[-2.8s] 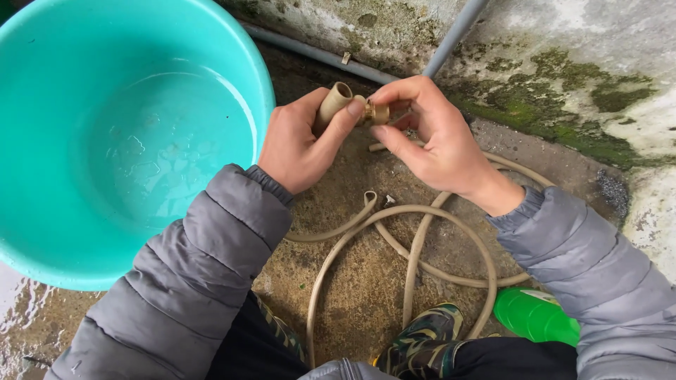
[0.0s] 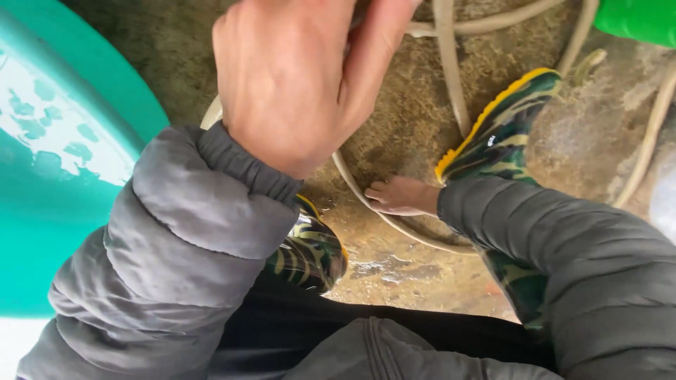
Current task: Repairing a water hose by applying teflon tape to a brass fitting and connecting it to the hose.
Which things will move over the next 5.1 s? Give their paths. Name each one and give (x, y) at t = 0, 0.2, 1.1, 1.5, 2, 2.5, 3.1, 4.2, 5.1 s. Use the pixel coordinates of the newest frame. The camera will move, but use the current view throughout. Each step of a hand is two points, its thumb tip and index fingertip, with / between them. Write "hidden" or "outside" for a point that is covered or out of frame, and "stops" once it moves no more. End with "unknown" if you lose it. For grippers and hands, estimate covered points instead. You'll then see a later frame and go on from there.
beige rubber hose: (340, 164) (317, 1) (321, 217) (322, 256) (286, 230) (243, 235) (297, 300) (287, 250) (282, 305)
brass hose fitting: hidden hidden hidden (218, 31) outside outside hidden hidden hidden
left hand: outside outside (193, 195)/(79, 108) (180, 227)/(62, 158) outside outside unknown
right hand: (390, 200)/(372, 201) (366, 207)/(358, 192) unknown

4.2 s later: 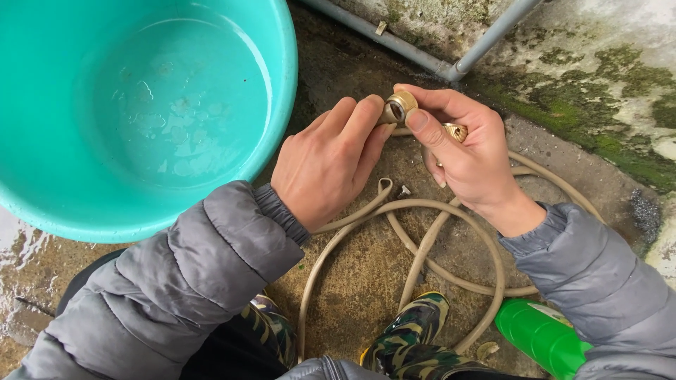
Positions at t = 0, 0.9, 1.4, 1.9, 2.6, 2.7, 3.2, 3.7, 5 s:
brass hose fitting: (454, 133) (445, 140) (443, 141) (439, 134) (434, 136) (435, 135) (441, 137) (434, 140) (472, 139)
knurled brass nut: (400, 106) (395, 111) (396, 111) (400, 115) (397, 127) (397, 130) (408, 133) (409, 135) (433, 143)
white plastic ring: (395, 109) (394, 114) hidden hidden (383, 117) (373, 104) (380, 117) (379, 119) (401, 126)
left hand: (387, 130)/(376, 122) (386, 130)/(381, 101) (385, 133)/(381, 104) (384, 140)/(387, 102) (378, 131)/(363, 127) (371, 122)/(359, 117) (365, 121)/(366, 118) (361, 120)/(361, 121) (382, 149)/(408, 93)
right hand: (415, 117)/(402, 92) (403, 118)/(383, 99) (398, 122)/(382, 103) (392, 119)/(383, 113) (389, 125)/(378, 113) (390, 130)/(378, 109) (395, 132)/(388, 122) (395, 131)/(384, 128) (413, 136)/(413, 134)

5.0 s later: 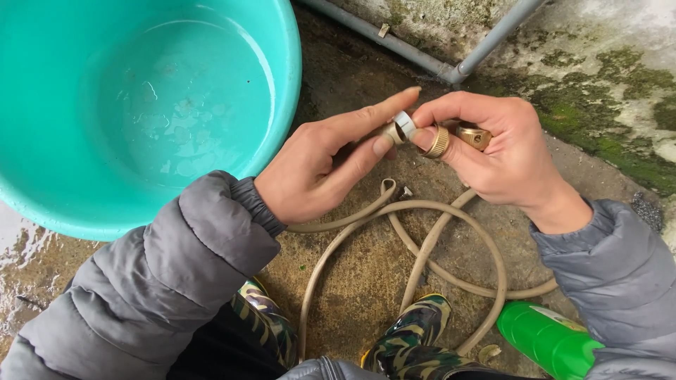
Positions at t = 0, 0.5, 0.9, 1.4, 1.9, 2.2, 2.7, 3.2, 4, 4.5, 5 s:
brass hose fitting: (474, 137) (469, 139) (460, 135) (457, 128) (444, 122) (440, 126) (439, 129) (435, 132) (422, 144) (424, 140) (427, 135)
knurled brass nut: (436, 141) (429, 157) (421, 146) (416, 135) (407, 127) (401, 128) (402, 123) (397, 135) (392, 138) (385, 180) (371, 118)
white plastic ring: (405, 125) (400, 125) (396, 119) (389, 107) (374, 116) (377, 118) (386, 111) (381, 114) (366, 111) (376, 180) (360, 167)
left hand: (386, 146)/(412, 91) (386, 141)/(405, 112) (383, 131)/(400, 107) (374, 120)/(392, 93) (382, 131)/(381, 103) (385, 129)/(372, 115) (383, 126)/(377, 117) (385, 133)/(371, 125) (366, 122)/(357, 117) (355, 121)/(342, 95) (363, 133)/(369, 109)
right hand: (416, 134)/(416, 132) (408, 153)/(416, 129) (397, 140)/(410, 126) (394, 130)/(401, 109) (391, 122)/(402, 122) (388, 122)/(389, 120) (389, 122)/(386, 111) (384, 131)/(403, 121) (380, 136)/(369, 107) (382, 176)/(383, 171) (373, 128)/(378, 126)

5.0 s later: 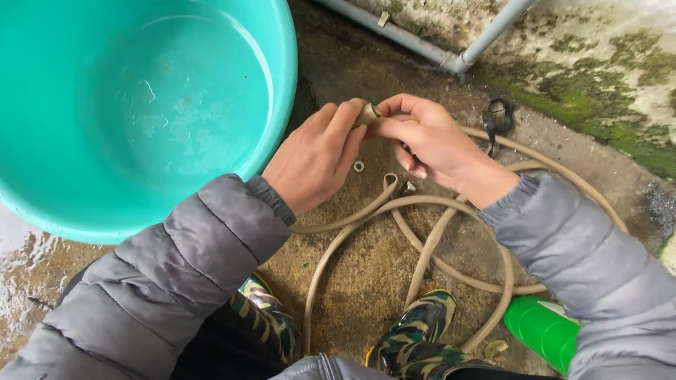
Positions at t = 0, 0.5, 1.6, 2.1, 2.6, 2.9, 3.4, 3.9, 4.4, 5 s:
brass hose fitting: (427, 132) (430, 127) hidden hidden (448, 124) (444, 139) (435, 141) stops
knurled brass nut: (370, 114) (378, 117) hidden hidden hidden hidden hidden hidden (354, 131) hidden
white plastic ring: (359, 166) (359, 166) (359, 166) (352, 140) (382, 96) (383, 113) (365, 119) (379, 125) (376, 121) (373, 122)
left hand: (360, 131)/(366, 105) (363, 131)/(373, 95) (338, 110)/(344, 94) (348, 116)/(357, 105) (366, 114)/(382, 96) (369, 127)/(381, 72) (369, 131)/(383, 89) (377, 136)/(389, 99) (377, 130)/(394, 114) (374, 128)/(397, 118)
right hand: (371, 125)/(377, 122) (395, 116)/(394, 120) (360, 155)/(356, 144) (356, 151)/(358, 138) (398, 106)/(387, 94) (394, 125)/(389, 105) (388, 124)/(389, 112) (393, 134)/(399, 123) stops

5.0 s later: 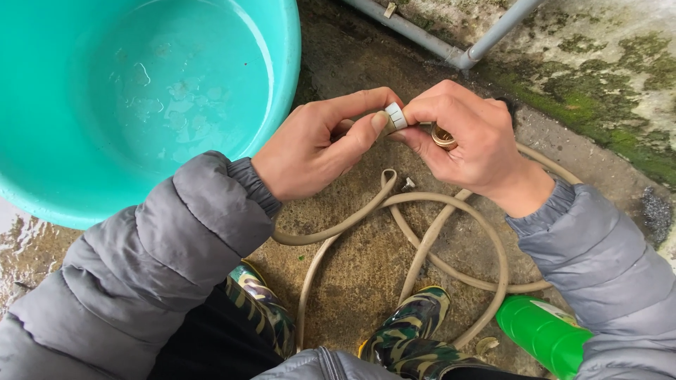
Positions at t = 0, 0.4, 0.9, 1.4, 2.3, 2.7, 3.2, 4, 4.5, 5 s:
brass hose fitting: (444, 136) (442, 137) (440, 134) (446, 137) (452, 150) (462, 141) (463, 148) (448, 142) (459, 150) (462, 147)
left hand: (382, 122)/(405, 112) (378, 122)/(399, 127) (375, 122)/(396, 108) (373, 116)/(401, 90) (375, 126)/(365, 133) (383, 133)/(383, 118) (381, 142)/(389, 126) (376, 129)/(379, 118) (382, 138)/(391, 129) (380, 137)/(386, 131)
right hand: (397, 128)/(401, 119) (392, 133)/(400, 125) (387, 133)/(396, 127) (397, 132)/(406, 120) (397, 133)/(402, 120) (406, 128)/(408, 119) (405, 137)/(411, 127) (395, 129)/(398, 119) (402, 138)/(409, 122) (402, 145)/(401, 126)

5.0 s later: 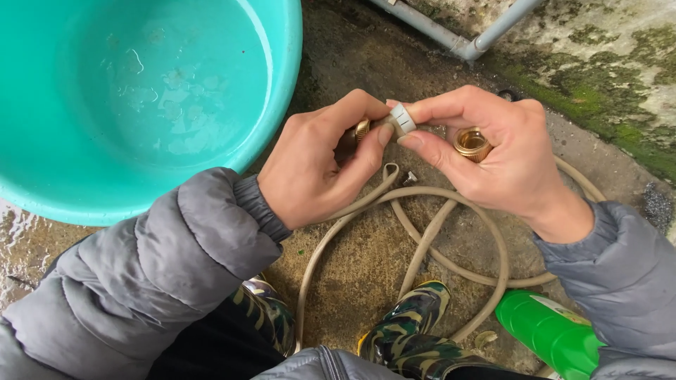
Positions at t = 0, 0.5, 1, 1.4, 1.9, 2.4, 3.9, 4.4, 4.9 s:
brass hose fitting: (472, 144) (470, 143) (463, 148) (453, 151) (444, 153) stops
white plastic ring: (401, 119) (404, 123) (402, 125) (397, 120) (392, 116) (391, 120) (385, 118) stops
left hand: (386, 133)/(393, 126) (387, 132)/(410, 111) (384, 134)/(404, 116) (380, 129)/(397, 110) (378, 124)/(393, 110) (377, 126)/(392, 113) (375, 139)/(381, 114) (378, 133)/(383, 116) (379, 132)/(382, 120)
right hand: (408, 141)/(407, 121) (410, 140)/(417, 124) (410, 138)/(415, 128) (403, 131)/(408, 125) (399, 132)/(405, 123) (398, 134)/(402, 124) (397, 131)/(397, 120) (399, 135)/(399, 121) (398, 139)/(398, 123)

